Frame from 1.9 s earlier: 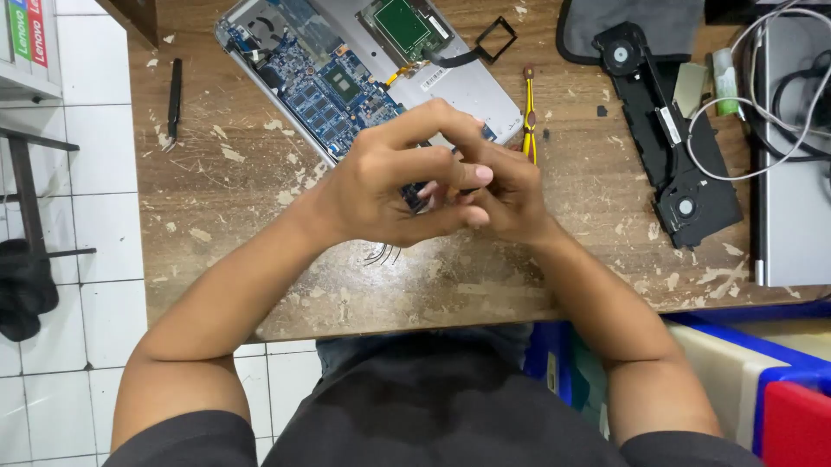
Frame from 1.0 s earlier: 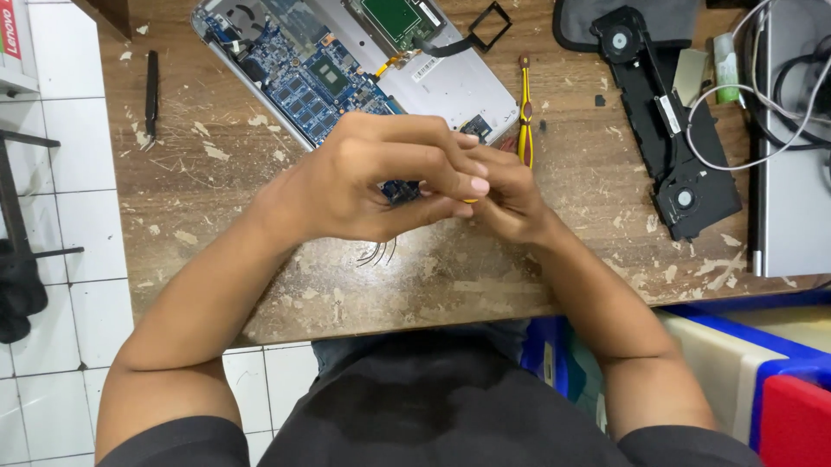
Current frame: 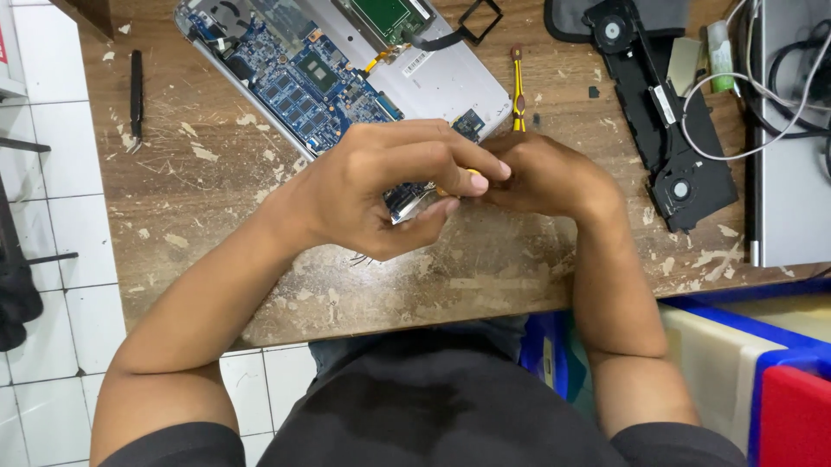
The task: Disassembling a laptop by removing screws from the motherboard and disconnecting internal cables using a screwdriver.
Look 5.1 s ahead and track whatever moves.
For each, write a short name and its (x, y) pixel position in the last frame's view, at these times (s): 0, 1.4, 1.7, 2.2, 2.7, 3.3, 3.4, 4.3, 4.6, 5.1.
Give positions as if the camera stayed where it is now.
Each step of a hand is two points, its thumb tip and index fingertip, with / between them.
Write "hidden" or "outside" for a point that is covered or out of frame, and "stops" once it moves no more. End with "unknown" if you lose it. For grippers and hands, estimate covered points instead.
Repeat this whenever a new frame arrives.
orange and black screwdriver: (467, 178) (448, 193) (443, 190) (430, 187) (443, 189) (430, 158) (421, 152) (450, 155) (485, 117) (514, 124)
left hand: (456, 200)/(473, 191) (471, 215)/(458, 184) (434, 192)/(443, 194) (471, 224)/(439, 194) (463, 219)/(452, 179) (449, 178)/(435, 148) (443, 173)/(425, 140) (456, 178)/(454, 140) (401, 172)/(404, 164) (415, 205)/(405, 207)
right hand: (479, 189)/(483, 188) (427, 199)/(426, 185) (425, 191)/(429, 187) (430, 206)/(428, 184) (440, 197)/(432, 181) (421, 196)/(414, 177) (428, 196)/(415, 170) (434, 186)/(446, 185) (433, 171)/(439, 162) (444, 157)/(461, 161)

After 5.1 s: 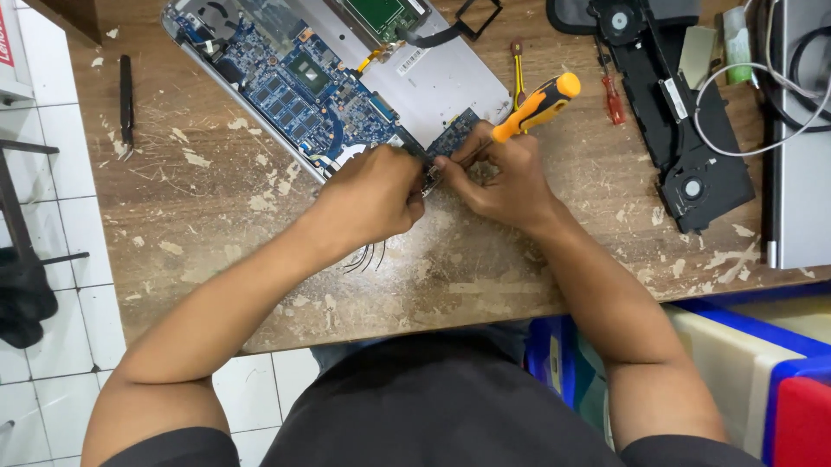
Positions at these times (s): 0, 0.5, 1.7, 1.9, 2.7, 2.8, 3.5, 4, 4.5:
orange and black screwdriver: (512, 126) (515, 127) (527, 115) (527, 116) (514, 112) (515, 109) (521, 94) (521, 94) (528, 91)
left hand: (412, 209)/(402, 212) (412, 201)/(403, 207) (414, 200)/(408, 203) (412, 198)/(406, 198) (411, 202)/(415, 200) (411, 203)/(416, 200) (421, 206)/(411, 207) (419, 207)/(413, 195) (419, 196)/(412, 184)
right hand: (440, 161)/(457, 165) (443, 158)/(459, 165) (444, 146)/(461, 149) (445, 148)/(461, 152) (440, 163)/(452, 163) (439, 158)/(453, 161) (449, 148)/(460, 149) (446, 149)/(457, 151) (448, 147)/(462, 146)

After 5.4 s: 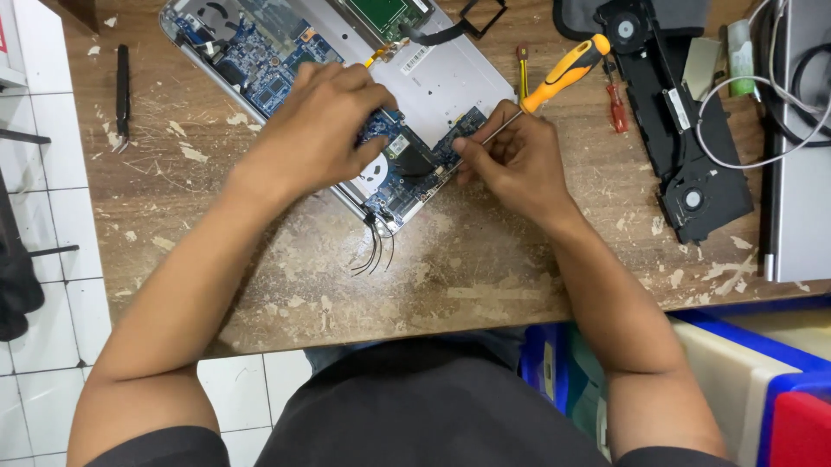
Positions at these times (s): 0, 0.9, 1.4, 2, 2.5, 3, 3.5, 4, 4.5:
orange and black screwdriver: (540, 96) (530, 127) (545, 128) (540, 131) (465, 142) (189, 228) (156, 229) (158, 218) (168, 216)
opened silver laptop with blue motherboard: (339, 74) (342, 84) (353, 115) (336, 156) (329, 159) (329, 159) (329, 159) (317, 149) (321, 155)
left hand: (389, 153)/(391, 113) (407, 221)/(411, 125) (443, 237)/(422, 151) (441, 256)/(410, 177) (378, 242)/(353, 164) (161, 223)/(172, 214) (149, 233)/(132, 235) (158, 221)/(142, 226) (167, 221)/(151, 221)
right hand: (454, 146)/(470, 149) (446, 166)/(456, 155) (454, 156)/(461, 147) (446, 157)/(458, 148) (388, 205)/(382, 192) (260, 219)/(268, 212) (176, 37)/outside (164, 62)/(130, 61) (192, 89)/(157, 96)

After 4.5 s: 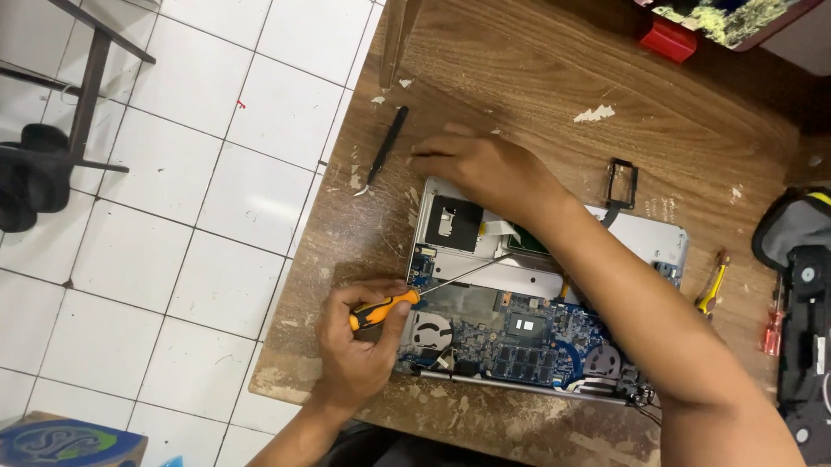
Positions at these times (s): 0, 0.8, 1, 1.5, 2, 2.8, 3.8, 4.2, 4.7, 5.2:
left hand: (404, 305)/(385, 296) (405, 308)/(385, 299) (403, 308)/(382, 298) (402, 305)/(384, 295) (407, 302)/(386, 297) (409, 303)/(389, 295) (414, 302)/(396, 297) (412, 303)/(396, 296) (412, 299)/(393, 292) (423, 294)/(394, 296)
right hand: (445, 174)/(415, 169) (445, 177)/(435, 171) (448, 168)/(426, 162) (450, 160)/(421, 149) (553, 227)/(542, 223) (443, 157)/(432, 139) (446, 160)/(428, 143) (446, 165)/(428, 154) (431, 138)/(440, 157) (534, 227)/(532, 222)

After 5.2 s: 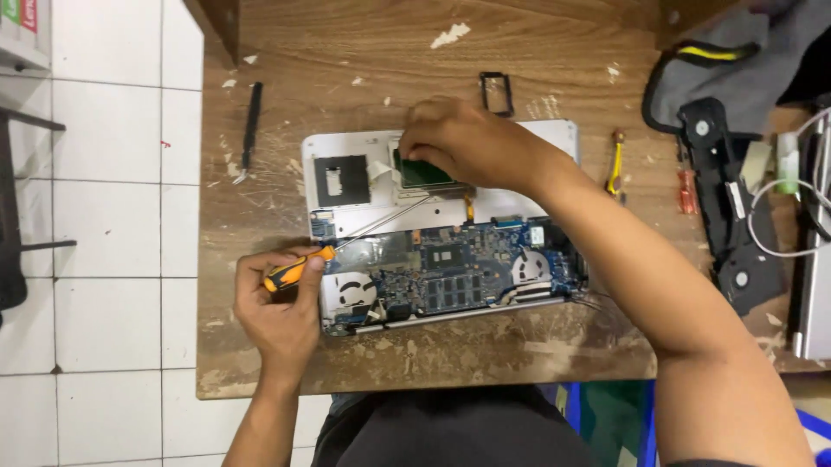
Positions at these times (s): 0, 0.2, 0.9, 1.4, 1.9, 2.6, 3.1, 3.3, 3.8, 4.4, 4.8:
orange and black screwdriver: (319, 256) (331, 246) (427, 241) (411, 227) (409, 232) (407, 232) (409, 232) (411, 232) (409, 233) (414, 235) (446, 244)
black ribbon cable with rectangular frame: (497, 113) (497, 113) (497, 113) (497, 113) (497, 113) (501, 111) (501, 114) (503, 114) (531, 110) (524, 156) (557, 159)
left hand: (319, 251)/(292, 262) (330, 243)/(301, 251) (436, 238)/(403, 235) (417, 223)/(388, 218) (415, 230)/(387, 223) (404, 234)/(381, 227) (407, 233)/(385, 226) (408, 234)/(386, 225) (406, 235)/(385, 226) (409, 234)/(389, 228) (455, 241)/(423, 234)
right hand: (408, 157)/(406, 154) (448, 155)/(442, 156) (535, 189)/(532, 182) (520, 185)/(523, 183) (477, 170)/(480, 164) (489, 158)/(488, 159) (488, 171)/(479, 162) (478, 181)/(480, 163) (499, 161)/(495, 158) (570, 121)/(567, 112) (564, 197)/(563, 189)

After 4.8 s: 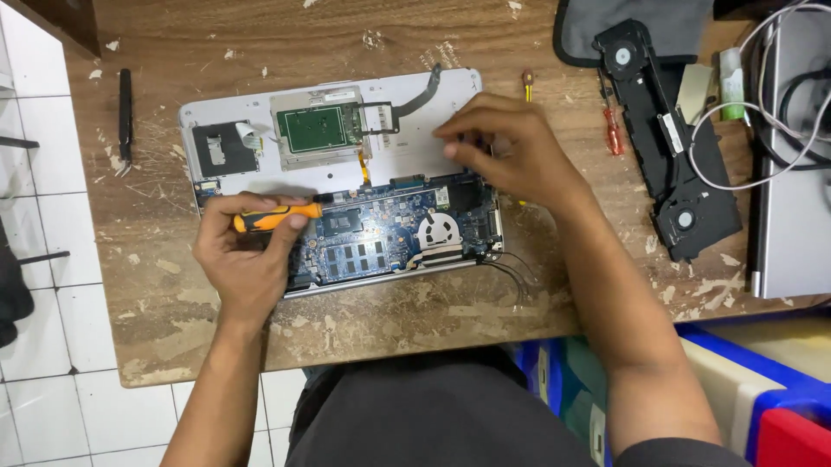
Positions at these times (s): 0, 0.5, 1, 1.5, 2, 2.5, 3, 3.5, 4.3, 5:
orange and black screwdriver: (304, 211) (467, 170) (550, 169) (585, 169) (590, 195) (569, 211) (582, 212) (564, 225) (534, 224) (534, 229)
left hand: (312, 207)/(277, 203) (505, 187)/(449, 123) (530, 233)/(507, 174) (484, 259)/(485, 256) (480, 246)/(486, 245) (486, 249)/(467, 266) (479, 248)/(467, 256) (470, 245)/(467, 251) (467, 245)/(461, 251) (491, 271)/(490, 232)
right hand: (440, 149)/(437, 140) (491, 213)/(483, 164) (516, 196)/(577, 109) (550, 177)/(618, 129) (556, 197)/(614, 176) (537, 216)/(578, 178) (546, 228)/(581, 195) (536, 235)/(548, 215) (518, 233)/(529, 217) (508, 235)/(513, 200)

